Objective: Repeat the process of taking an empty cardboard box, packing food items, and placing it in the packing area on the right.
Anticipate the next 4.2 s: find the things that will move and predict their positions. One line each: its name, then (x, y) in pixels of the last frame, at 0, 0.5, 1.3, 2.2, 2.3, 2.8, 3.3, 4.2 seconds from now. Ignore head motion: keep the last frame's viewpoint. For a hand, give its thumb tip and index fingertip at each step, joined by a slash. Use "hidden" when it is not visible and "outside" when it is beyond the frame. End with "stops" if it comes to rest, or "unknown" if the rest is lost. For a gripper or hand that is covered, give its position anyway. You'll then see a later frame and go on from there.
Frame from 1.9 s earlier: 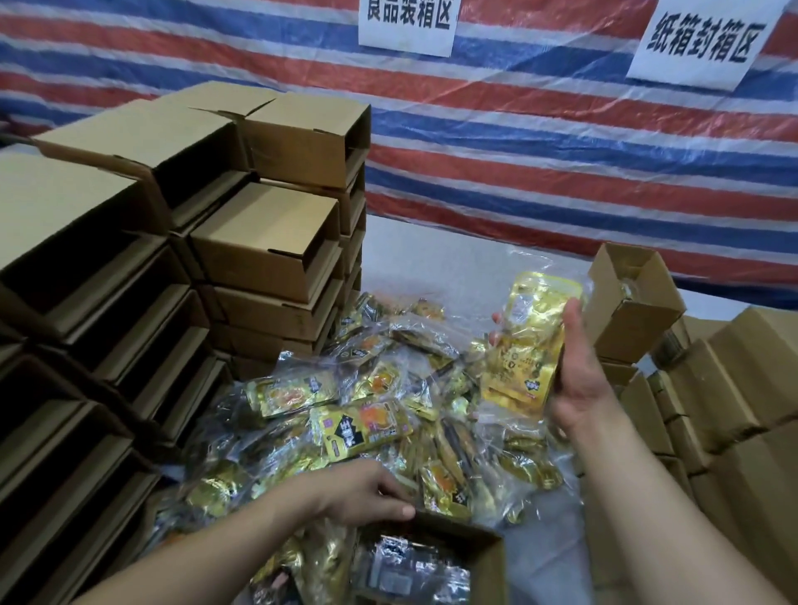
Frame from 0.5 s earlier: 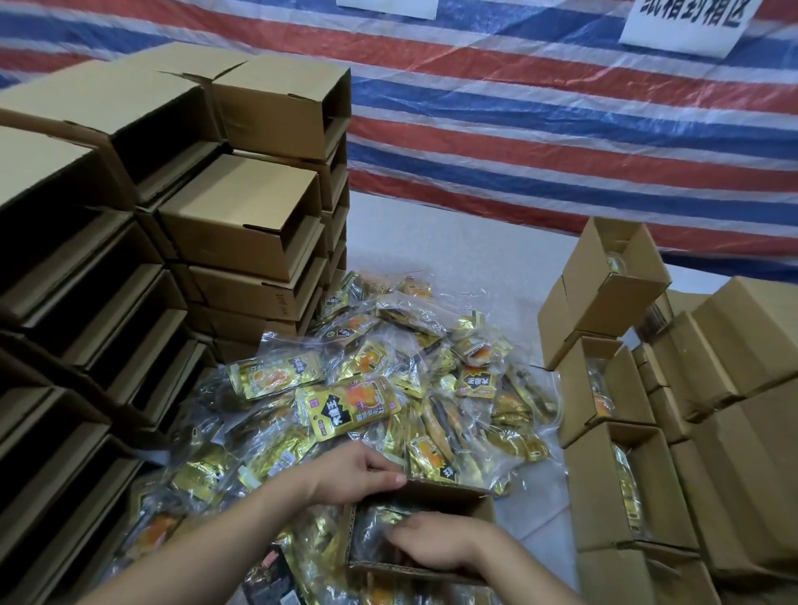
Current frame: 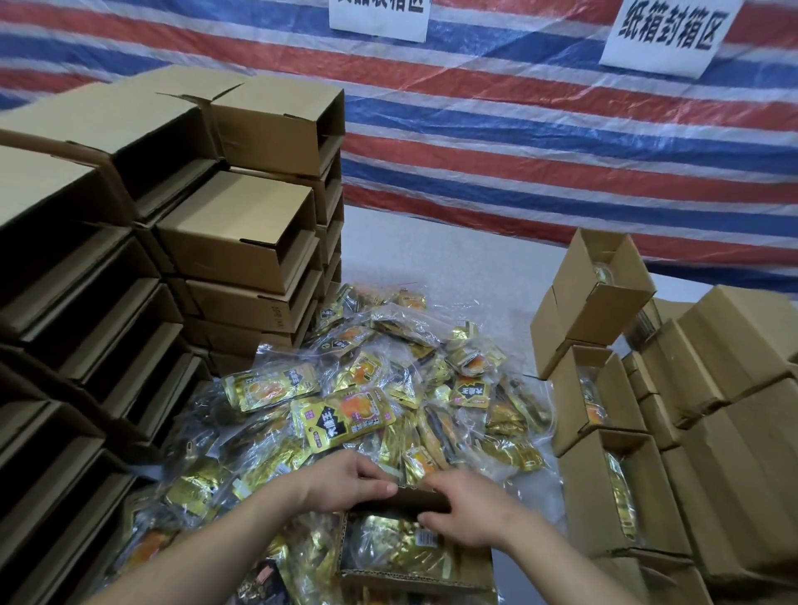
open cardboard box: (418, 549) (432, 503) (607, 372) (635, 359) (636, 360) (640, 360) (634, 362) (632, 352)
bagged gold snack pack: (399, 546) (425, 499) (604, 365) (632, 351) (633, 353) (638, 352) (632, 353) hidden
left hand: (399, 484)/(402, 494) (410, 414)/(407, 435) (603, 351)/(592, 351) (631, 344)/(626, 344) (631, 344)/(625, 343) (636, 347)/(633, 344) (637, 342)/(617, 343) (476, 284)/(479, 293)
right hand: (419, 513)/(418, 498) (451, 463)/(462, 479) (651, 366)/(647, 385) (679, 357)/(662, 369) (678, 354)/(665, 364) (681, 351)/(676, 366) (676, 349)/(673, 351) (610, 288)/(611, 278)

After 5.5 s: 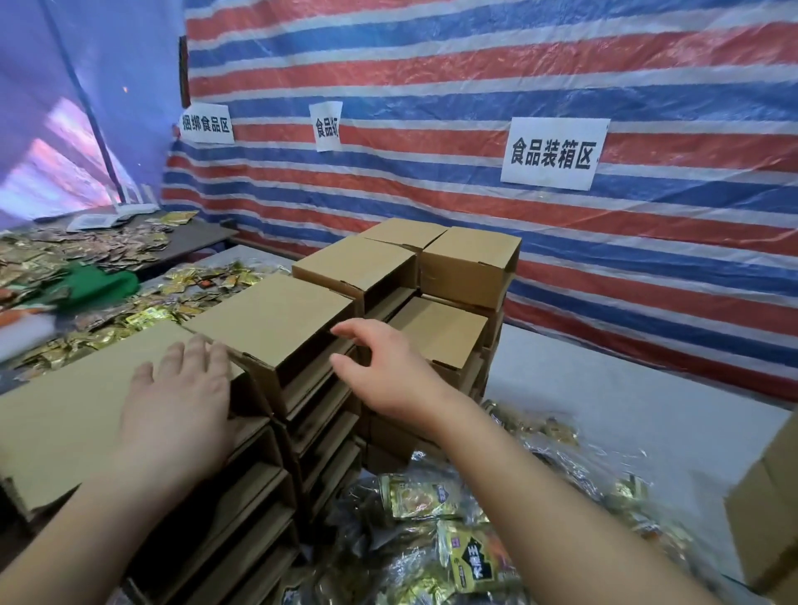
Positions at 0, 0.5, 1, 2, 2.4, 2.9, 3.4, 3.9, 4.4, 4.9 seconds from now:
open cardboard box: (106, 418) (101, 439) (432, 202) outside outside outside outside stops
bagged yellow-orange snack pack: (474, 555) (474, 555) (474, 555) (474, 555) (474, 555) (474, 555) (500, 557) (497, 550) (654, 498) (705, 576)
right hand: (331, 352)/(329, 322) (226, 363)/(221, 298) (528, 144)/(523, 126) outside outside outside outside outside (687, 501)/(626, 495) (735, 532)/(669, 520)

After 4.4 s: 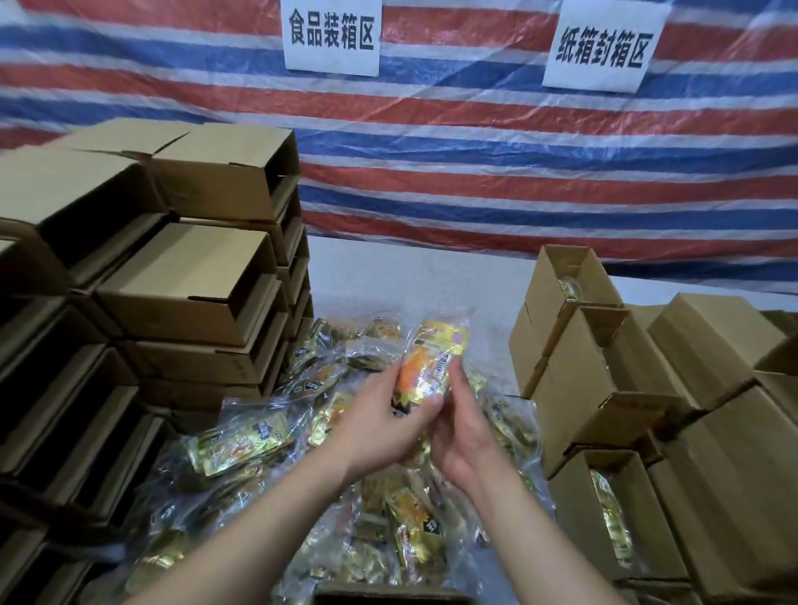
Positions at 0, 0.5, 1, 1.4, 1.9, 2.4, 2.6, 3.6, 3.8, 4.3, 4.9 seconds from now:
open cardboard box: (393, 596) (393, 596) outside outside outside (404, 589) (407, 594) (405, 567) stops
bagged yellow-orange snack pack: (428, 364) (463, 414) (503, 426) (451, 441) outside (368, 578) (367, 591) (400, 603) (400, 603) hidden hidden
bagged gold snack pack: (328, 417) (328, 417) (328, 417) (328, 417) (328, 417) (328, 417) (328, 417) (328, 417) (328, 417) (347, 410) (354, 404)
left hand: (443, 399)/(425, 367) (424, 403)/(415, 370) (363, 592)/(376, 587) (368, 555)/(373, 559) (371, 541)/(356, 574) (380, 515)/(372, 540) (383, 528)/(388, 545) (389, 501)/(388, 498) (360, 445)/(360, 456) (366, 438)/(333, 388) (350, 421)/(345, 429)
right hand: (440, 359)/(402, 371) (471, 372)/(432, 380) (521, 392)/(482, 380) (426, 477)/(432, 420) outside (377, 573)/(378, 583) (363, 587)/(367, 596) (431, 495)/(445, 529) (437, 477)/(450, 511) (433, 438)/(438, 466) (423, 437)/(417, 454)

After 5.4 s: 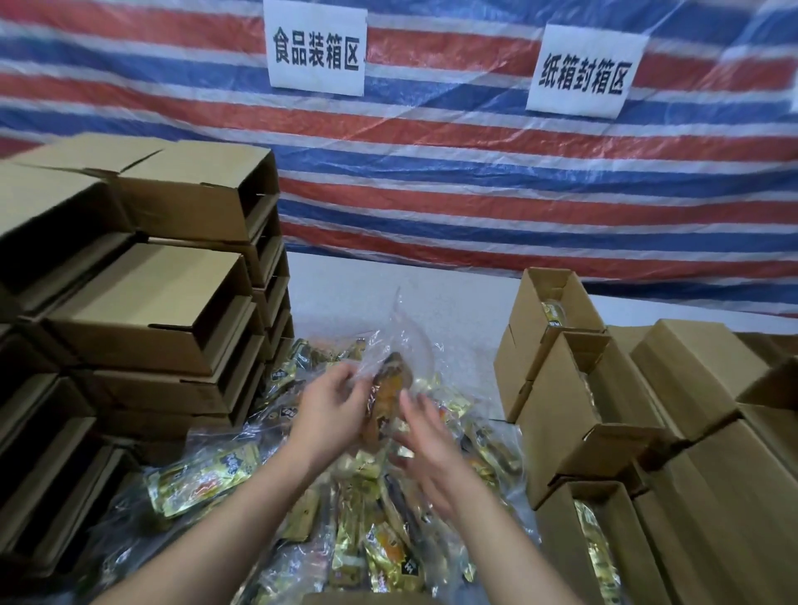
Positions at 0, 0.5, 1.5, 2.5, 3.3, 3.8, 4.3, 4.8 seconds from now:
open cardboard box: (368, 599) (368, 599) outside outside outside outside outside (598, 535)
bagged gold snack pack: (384, 389) (429, 434) outside outside outside outside (428, 598) (590, 552)
left hand: (371, 376)/(379, 391) (431, 379)/(437, 380) (348, 586)/outside (360, 585)/(363, 594) (362, 577)/(362, 592) (362, 574)/(361, 592) (398, 500)/(381, 467) (591, 533)/(565, 531)
right hand: (395, 393)/(399, 386) (427, 371)/(394, 376) outside outside outside (386, 597)/(384, 561) (452, 553)/(457, 573) (635, 522)/(641, 547)

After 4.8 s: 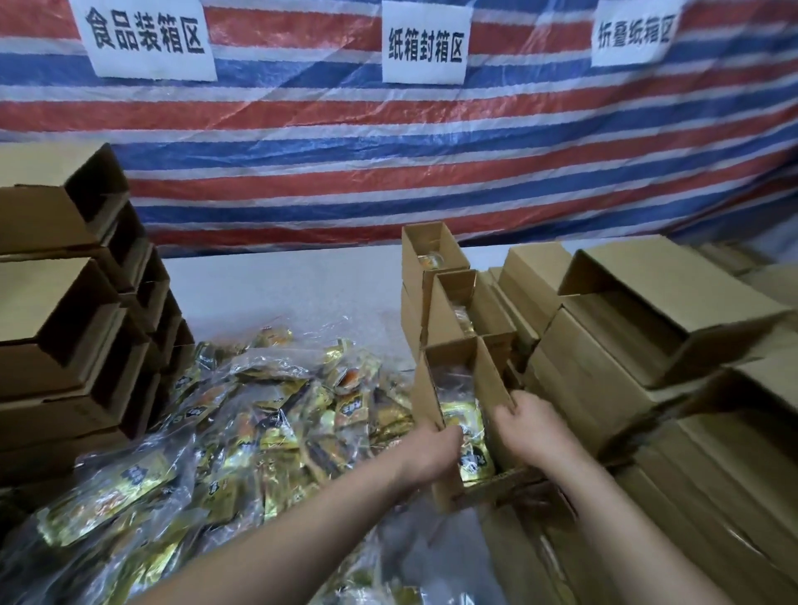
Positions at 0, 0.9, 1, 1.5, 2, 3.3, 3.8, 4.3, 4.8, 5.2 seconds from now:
open cardboard box: (471, 424) (522, 415) (520, 416) (518, 414) (517, 418) hidden hidden hidden (521, 408) (521, 408)
bagged gold snack pack: (464, 437) (523, 416) (523, 417) (521, 413) (519, 412) hidden hidden hidden (514, 381) (514, 381)
open cardboard box: hidden hidden hidden hidden hidden outside outside outside (280, 499) (287, 534)
left hand: (458, 421)/(448, 430) (520, 389)/(518, 412) (518, 390)/(510, 410) (517, 384)/(496, 403) (467, 361)/(464, 387) outside outside outside (241, 447)/(246, 452) (256, 477)/(255, 485)
right hand: (496, 405)/(503, 422) (552, 386)/(565, 381) (550, 388)/(563, 382) (544, 384)/(558, 378) (542, 367)/(554, 353) outside outside (37, 179)/(28, 195) (331, 435)/(336, 444) (336, 475)/(332, 482)

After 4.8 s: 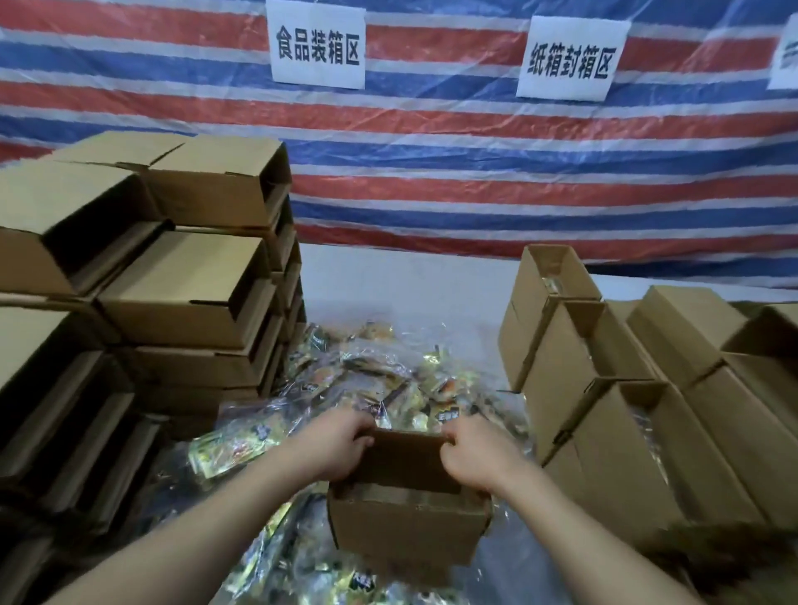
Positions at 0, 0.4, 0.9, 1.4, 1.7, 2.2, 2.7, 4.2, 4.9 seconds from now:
open cardboard box: (409, 496) (403, 530) (412, 548) (413, 558) (413, 558) (413, 558) (413, 558) (415, 558) (416, 549)
bagged gold snack pack: (237, 443) (237, 443) (237, 443) (237, 443) (235, 449) (240, 454) (397, 372) (422, 483) (381, 546)
left hand: (371, 436)/(372, 441) (374, 466)/(374, 474) (394, 486)/(380, 484) (399, 453)/(395, 462) (303, 430)/(286, 409) (294, 457)/(259, 432) (416, 327)/(385, 340) (389, 495)/(394, 488) (392, 481)/(390, 510)
right hand: (452, 446)/(457, 455) (445, 484)/(440, 490) (436, 500)/(435, 485) (424, 473)/(426, 462) (423, 448)/(425, 445) (405, 448)/(405, 454) (402, 339)/(376, 344) (421, 494)/(403, 441) (389, 560)/(375, 525)

